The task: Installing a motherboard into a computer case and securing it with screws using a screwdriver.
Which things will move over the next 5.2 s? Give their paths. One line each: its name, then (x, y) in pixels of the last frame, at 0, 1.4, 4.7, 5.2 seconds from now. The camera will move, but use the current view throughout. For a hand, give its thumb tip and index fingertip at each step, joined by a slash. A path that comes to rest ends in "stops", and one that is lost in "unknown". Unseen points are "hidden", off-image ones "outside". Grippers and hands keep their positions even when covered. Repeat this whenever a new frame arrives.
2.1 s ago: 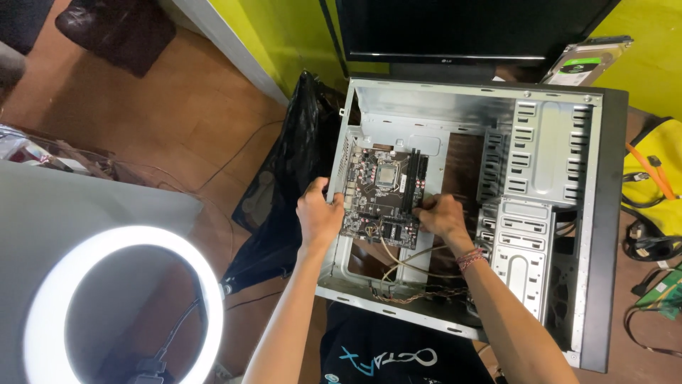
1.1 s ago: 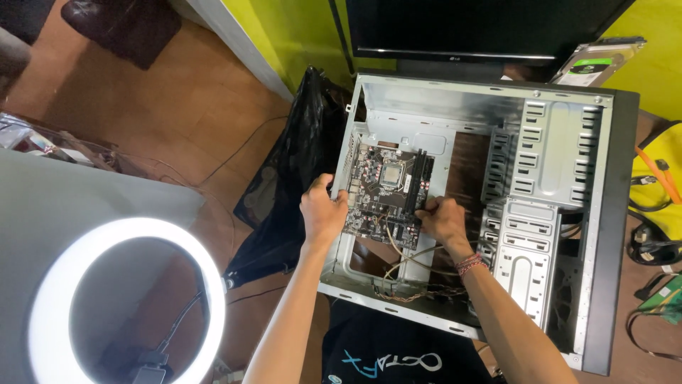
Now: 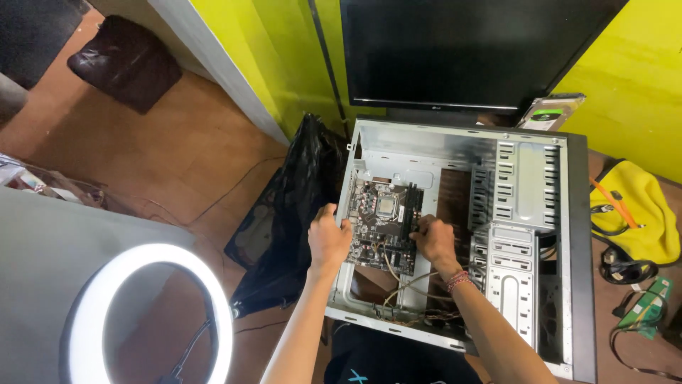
open metal computer case: (464, 245) (443, 237) (478, 197) (478, 197)
handful of small black screws: hidden hidden (505, 164) (547, 143)
left hand: (342, 223)/(336, 208) (521, 292)/(522, 252) unknown
right hand: (412, 237)/(419, 226) (576, 211)/(592, 184) (516, 170)/(518, 171) (555, 141)/(543, 141)

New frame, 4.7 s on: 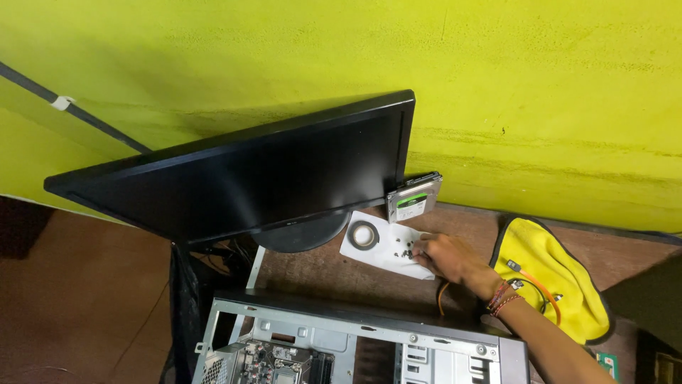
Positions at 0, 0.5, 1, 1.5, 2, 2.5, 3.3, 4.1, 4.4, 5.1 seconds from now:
handful of small black screws: (407, 254) (431, 254) (453, 279) (410, 317) (356, 312) (352, 312) (349, 311) (353, 310) (355, 311) (368, 316)
right hand: (420, 260)/(423, 260) (438, 253)/(426, 252) (459, 280)/(458, 287) (419, 332)/(408, 311) (448, 274)/(442, 264) (421, 260)/(414, 253) (415, 265)/(406, 259) (413, 266)/(407, 262) (440, 250)/(430, 249) (392, 322)/(386, 318)

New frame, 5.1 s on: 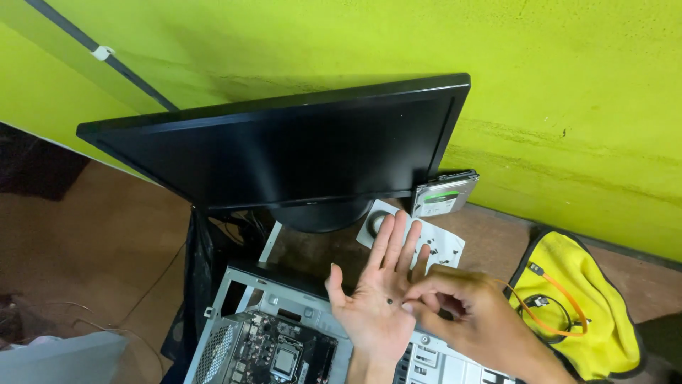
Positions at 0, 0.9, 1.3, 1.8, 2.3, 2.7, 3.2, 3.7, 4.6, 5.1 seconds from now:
handful of small black screws: (390, 302) (370, 292) (369, 289) (369, 288) (372, 291) (377, 300) (378, 304) (369, 302) (369, 292) (366, 296)
left hand: (336, 263)/(397, 217) (309, 259)/(368, 211) (305, 256)/(365, 208) (305, 258)/(362, 209) (310, 257)/(369, 210) (320, 266)/(379, 216) (322, 266)/(385, 219) (309, 269)/(367, 219) (297, 270)/(352, 215) (290, 280)/(350, 218)
right hand: (414, 311)/(408, 306) (479, 258)/(476, 252) (465, 258)/(459, 246) (452, 264)/(448, 257) (454, 260)/(450, 249) (413, 319)/(409, 302) (393, 319)/(391, 304) (458, 287)/(451, 270) (445, 249)/(437, 237) (438, 245)/(431, 237)

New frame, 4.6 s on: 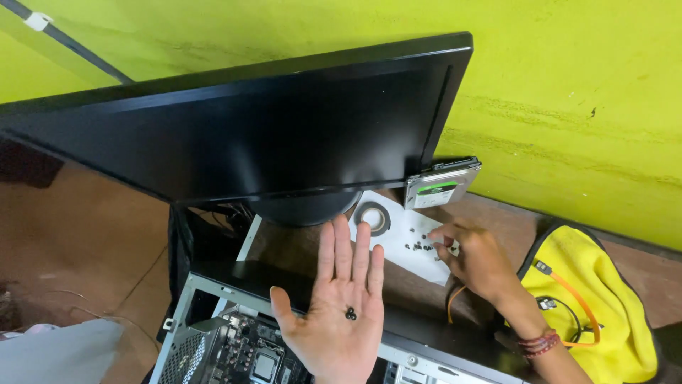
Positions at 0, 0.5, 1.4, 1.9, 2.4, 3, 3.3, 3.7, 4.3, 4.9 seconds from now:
handful of small black screws: (351, 314) (349, 315) (349, 315) (349, 316) (349, 315) (351, 312) (355, 320) (358, 330) (352, 326) (351, 316)
left hand: (270, 288)/(334, 224) (266, 294)/(331, 227) (272, 289)/(334, 227) (274, 289)/(336, 229) (275, 288)/(336, 230) (282, 287)/(343, 225) (289, 288)/(353, 227) (296, 292)/(360, 234) (289, 294)/(353, 233) (274, 287)/(341, 228)
right hand: (441, 251)/(434, 238) (434, 245)/(428, 236) (433, 245)/(432, 241) (433, 238)/(433, 239) (433, 254)/(428, 247) (445, 272)/(437, 268) (419, 316)/(414, 307) (390, 338)/(379, 322) (407, 329)/(399, 314) (446, 263)/(438, 248)

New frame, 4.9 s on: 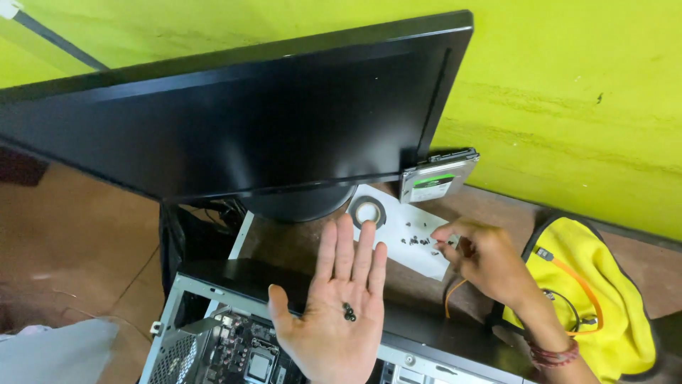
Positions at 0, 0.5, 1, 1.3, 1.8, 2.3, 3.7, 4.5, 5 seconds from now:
left hand: (270, 285)/(337, 222) (265, 288)/(333, 223) (272, 285)/(337, 221) (283, 288)/(344, 224) (282, 293)/(346, 224) (273, 292)/(336, 226) (268, 289)/(333, 224) (269, 293)/(333, 224) (265, 297)/(328, 225)
right hand: (446, 254)/(437, 240) (435, 250)/(426, 241) (436, 258)/(436, 249) (413, 325)/(404, 306) (397, 333)/(388, 307) (441, 258)/(437, 253) (421, 247)/(419, 239) (426, 248)/(420, 239) (435, 243)/(426, 230)

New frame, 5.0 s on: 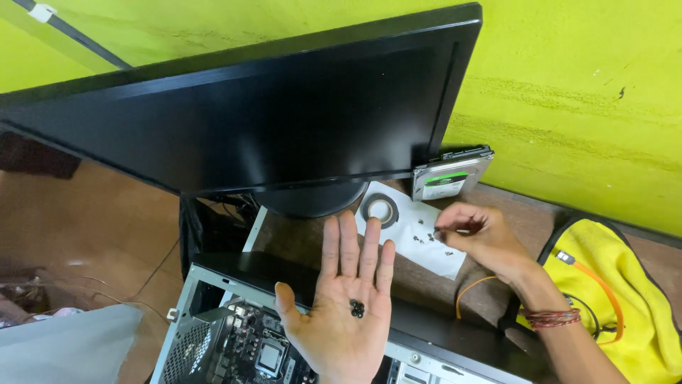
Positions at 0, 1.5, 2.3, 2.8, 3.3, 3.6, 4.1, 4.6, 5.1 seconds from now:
open metal computer case: (350, 352) (350, 352) (350, 352) (350, 352) (350, 352) (350, 352) outside (379, 381) (379, 355)
handful of small black screws: (357, 309) (358, 313) hidden hidden outside outside outside outside outside
left hand: (272, 287)/(335, 219) (283, 288)/(341, 221) (306, 322)/(358, 275) (286, 350)/(331, 322) outside outside outside outside outside
right hand: (446, 242)/(437, 228) (430, 241)/(426, 238) (320, 367)/(337, 364) outside outside outside outside outside outside

